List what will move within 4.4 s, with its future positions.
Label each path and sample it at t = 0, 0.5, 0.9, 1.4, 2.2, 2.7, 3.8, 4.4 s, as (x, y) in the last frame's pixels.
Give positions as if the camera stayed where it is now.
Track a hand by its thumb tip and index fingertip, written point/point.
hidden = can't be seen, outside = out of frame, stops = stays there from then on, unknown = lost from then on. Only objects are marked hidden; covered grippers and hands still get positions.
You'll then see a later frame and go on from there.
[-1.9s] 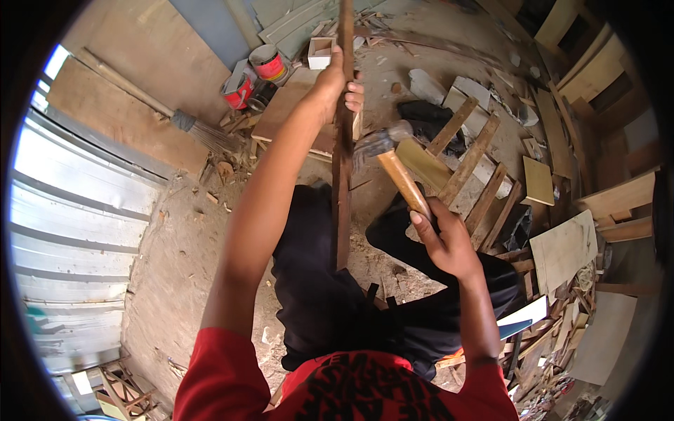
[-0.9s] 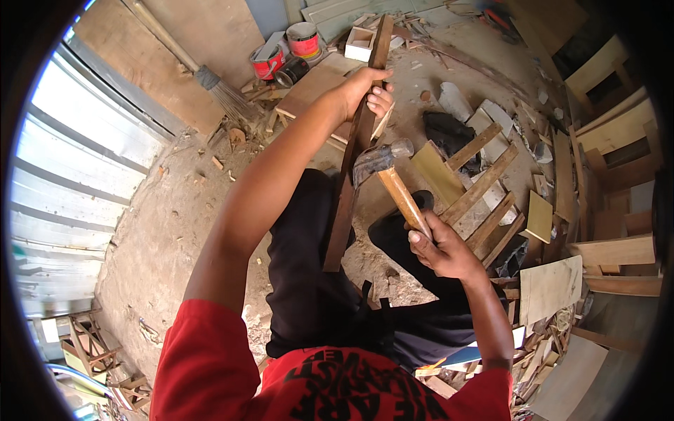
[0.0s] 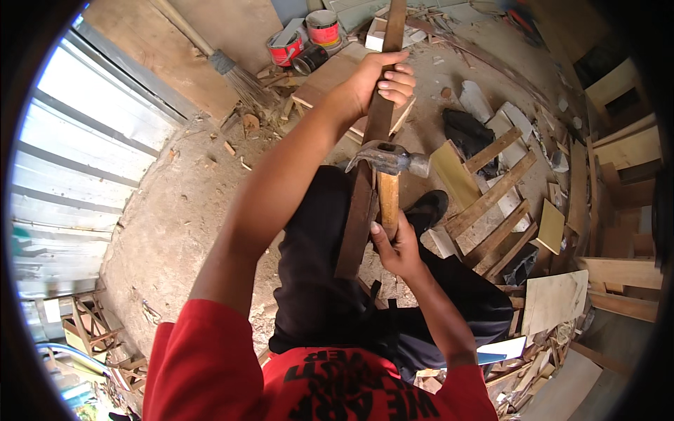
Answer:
long dark wooden strip: (379, 114) (333, 66) (343, 114) (355, 132) (343, 136) (315, 127) (353, 117) (359, 119)
claw hammer with wooden handle: (389, 198) (463, 191) (454, 235) (426, 230) (425, 228) (422, 208) (427, 165) (410, 153)
left hand: (406, 53)/(393, 69) (297, 31)/(321, 45) (322, 108)/(334, 111) (350, 132)/(345, 145) (376, 137)/(376, 125) (350, 141)/(334, 128) (380, 133)/(383, 113) (386, 141)/(387, 123)
right hand: (375, 228)/(380, 223) (445, 207)/(438, 211) (435, 245)/(430, 255) (410, 244)/(408, 255) (414, 243)/(408, 253) (418, 226)/(410, 228) (420, 181)/(429, 176) (413, 175)/(421, 158)

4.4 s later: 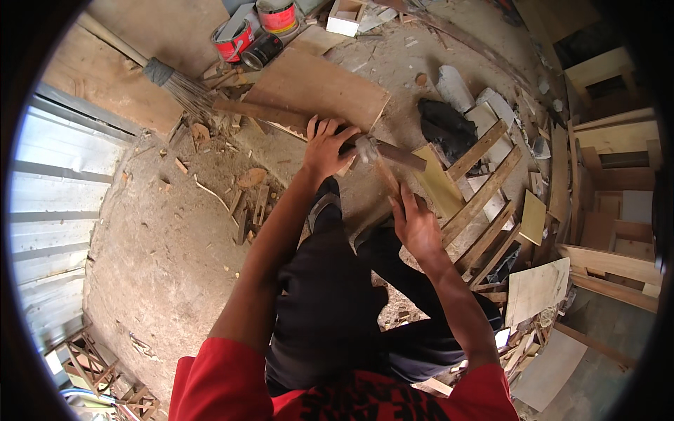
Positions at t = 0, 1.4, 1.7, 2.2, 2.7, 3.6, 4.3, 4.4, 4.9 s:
claw hammer with wooden handle: (388, 177) (392, 176) (396, 171) (404, 161) (420, 134) (406, 152) (422, 135) (414, 143) (432, 134)
right hand: (391, 203)/(401, 182) (393, 202)/(404, 182) (400, 195)/(412, 178) (408, 189)/(420, 178) (412, 168)/(423, 167) (414, 169)/(424, 165) (414, 159)/(421, 164) (416, 163)/(418, 169) (420, 162)/(418, 170)

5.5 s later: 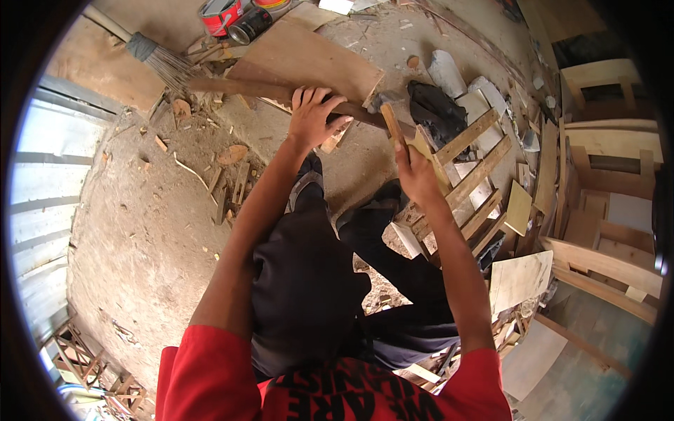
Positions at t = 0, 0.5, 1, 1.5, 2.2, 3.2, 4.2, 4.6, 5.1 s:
long dark wooden strip: (305, 99) (306, 97) (298, 99) (421, 113) (452, 175) (441, 139) (501, 237) (484, 227) (475, 232)
claw hammer with wooden handle: (393, 126) (390, 120) (408, 193) (510, 162) (531, 224) (496, 262) (509, 306) (501, 348) (557, 341)
left hand: (349, 119)/(343, 100) (346, 117)/(341, 99) (340, 116)/(334, 97) (462, 130)/(439, 114) (498, 199)/(457, 177) (491, 131)/(443, 147) (516, 262)/(503, 227) (516, 245)/(496, 215) (523, 252)/(478, 237)
right hand: (404, 145)/(406, 153) (394, 144)/(402, 151) (400, 213)/(394, 225) (509, 173)/(481, 179) (523, 238)/(506, 234) (484, 258)/(470, 256) (506, 302)/(497, 302) (507, 341)/(503, 333) (565, 346)/(563, 326)

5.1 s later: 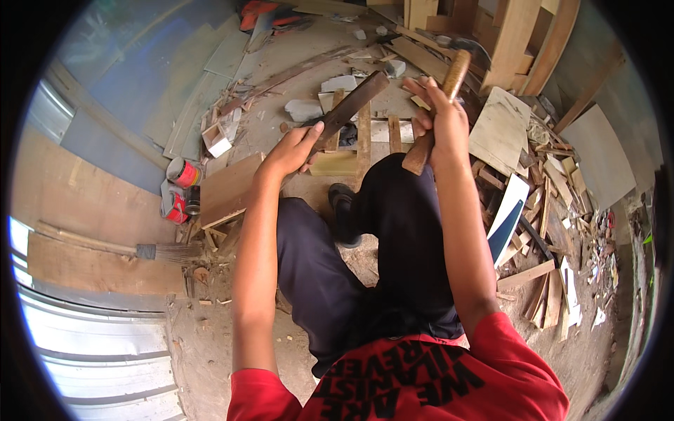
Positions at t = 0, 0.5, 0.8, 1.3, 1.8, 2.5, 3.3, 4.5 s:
long dark wooden strip: (298, 151) (308, 145) (329, 138) (382, 132) (407, 182) (406, 184) (415, 186) (423, 195)
claw hammer with wooden handle: (448, 93) (471, 145) (462, 243) (453, 264) hidden hidden hidden hidden
hand saw with orange handle: (502, 236) (502, 236) (502, 236) (496, 245) (530, 234) (485, 210) (465, 204) (459, 202)
left hand: (321, 122)/(321, 148) (321, 127)/(320, 137) (341, 128)/(337, 134) (411, 135)/(401, 136) (431, 179)/(426, 172) (415, 189)/(413, 178) (424, 176)/(423, 176) (431, 181)/(429, 183)
right hand: (434, 82)/(422, 86) (458, 144)/(460, 152) (459, 253)/(465, 256) (455, 272)/(469, 268) (522, 258)/(516, 258) (461, 247)/(455, 259) (456, 247)/(458, 261) (467, 243)/(465, 254)

